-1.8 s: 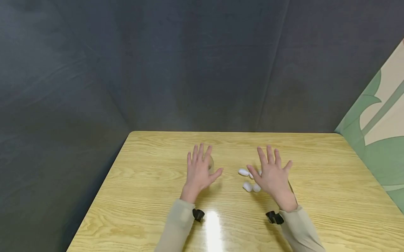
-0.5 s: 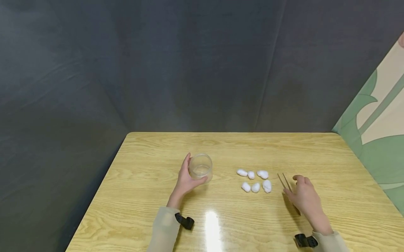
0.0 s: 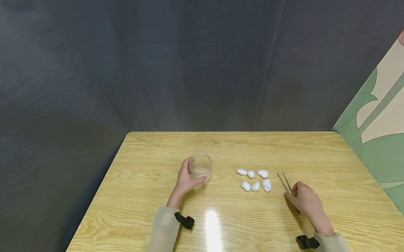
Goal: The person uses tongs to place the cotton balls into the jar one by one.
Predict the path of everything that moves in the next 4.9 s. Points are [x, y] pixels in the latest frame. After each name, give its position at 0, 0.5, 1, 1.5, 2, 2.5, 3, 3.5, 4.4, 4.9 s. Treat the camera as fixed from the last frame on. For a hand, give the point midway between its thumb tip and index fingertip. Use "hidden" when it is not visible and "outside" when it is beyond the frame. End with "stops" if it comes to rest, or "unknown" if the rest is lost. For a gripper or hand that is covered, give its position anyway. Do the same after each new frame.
metal tongs: [287, 185] [287, 186] [288, 185] [281, 184] [274, 183] [274, 183] [276, 182] [273, 177] [258, 168] [250, 165]
white cotton ball: [263, 174] [263, 174] [263, 174] [263, 174] [263, 174] [263, 173] [265, 170] [262, 166] [247, 157] [238, 154]
right hand: [294, 195] [296, 196] [299, 195] [291, 192] [284, 192] [284, 192] [286, 190] [284, 185] [269, 177] [261, 174]

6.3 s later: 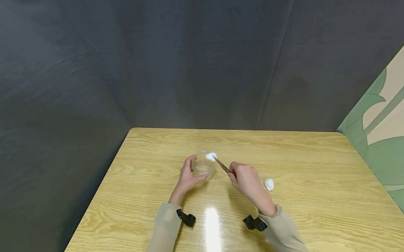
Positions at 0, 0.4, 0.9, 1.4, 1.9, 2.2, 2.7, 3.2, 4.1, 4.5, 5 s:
metal tongs: [223, 166] [218, 168] [218, 169] [221, 167] [229, 167] [233, 167] [241, 169] [249, 173] [253, 179] stops
white cotton ball: [211, 156] [206, 160] [207, 163] stops
right hand: [234, 175] [230, 177] [229, 177] [232, 176] [239, 176] [244, 177] [252, 179] [260, 182] [263, 187] stops

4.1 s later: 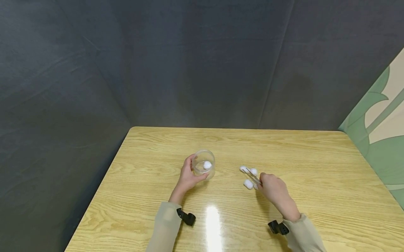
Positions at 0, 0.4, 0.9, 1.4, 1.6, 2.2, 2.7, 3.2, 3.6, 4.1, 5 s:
metal tongs: [253, 178] [254, 178] [254, 177] [253, 173] [253, 171] [248, 168] [238, 165] [226, 163] [219, 164] [216, 166] [221, 164]
white cotton ball: [244, 169] [244, 169] [244, 169] [243, 164] [243, 162] [237, 158] [226, 154] [214, 153] [208, 155] [204, 158] hidden
right hand: [263, 186] [264, 185] [264, 185] [265, 182] [265, 180] [259, 177] [250, 173] [239, 172] [232, 172] [229, 173] [233, 173]

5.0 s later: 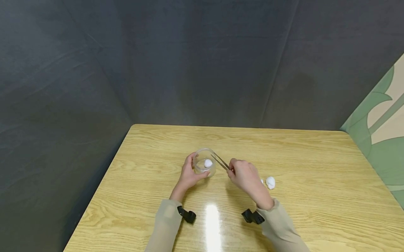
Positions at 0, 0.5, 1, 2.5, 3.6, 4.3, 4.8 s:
metal tongs: [222, 162] [229, 163] [236, 164] [258, 173] [260, 181] [260, 179] [258, 173]
right hand: [234, 172] [240, 172] [248, 174] [269, 183] [270, 188] [271, 187] [270, 183]

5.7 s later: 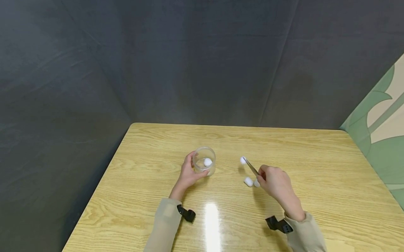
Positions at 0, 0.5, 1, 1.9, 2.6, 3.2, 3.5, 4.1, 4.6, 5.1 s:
metal tongs: [252, 168] [247, 165] [241, 163] [230, 161] [220, 160] [218, 162] [220, 161] [227, 162] [237, 163] [246, 166]
white cotton ball: [243, 160] [238, 158] [232, 154] [220, 152] [210, 154] hidden hidden hidden hidden hidden
right hand: [263, 178] [259, 174] [253, 172] [241, 169] [232, 169] [230, 170] [232, 170] [239, 172] [249, 174] [258, 176]

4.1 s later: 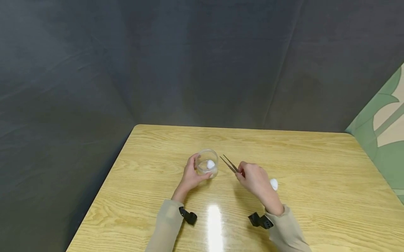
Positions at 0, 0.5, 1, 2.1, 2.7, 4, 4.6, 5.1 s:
metal tongs: [230, 165] [240, 166] [249, 169] [260, 184] [261, 192] [261, 184] [255, 174] [246, 167]
white cotton ball: [251, 185] [251, 185] [251, 185] [251, 185] [252, 184] [251, 177] [246, 166] [237, 159]
right hand: [242, 175] [252, 176] [262, 179] [273, 194] [273, 199] [273, 193] [267, 183] [259, 176]

